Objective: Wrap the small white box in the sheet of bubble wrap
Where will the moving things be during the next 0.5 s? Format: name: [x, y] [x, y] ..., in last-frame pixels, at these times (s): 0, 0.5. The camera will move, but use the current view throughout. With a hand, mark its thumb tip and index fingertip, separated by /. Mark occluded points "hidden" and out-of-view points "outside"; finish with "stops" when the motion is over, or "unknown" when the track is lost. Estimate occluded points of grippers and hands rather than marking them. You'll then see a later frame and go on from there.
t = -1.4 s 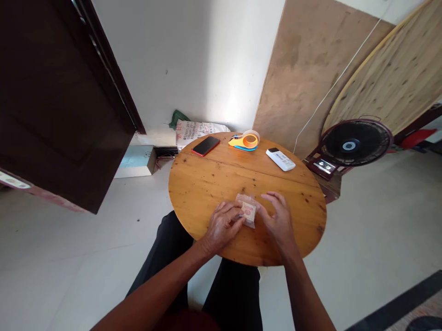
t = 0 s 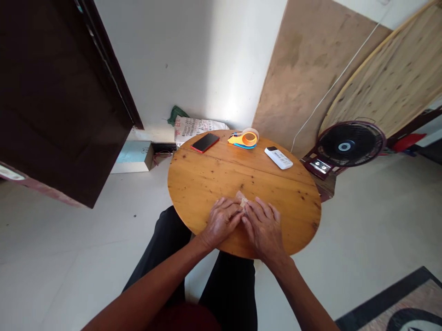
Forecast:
right hand: [245, 216]/[243, 205] [250, 251]/[245, 238]

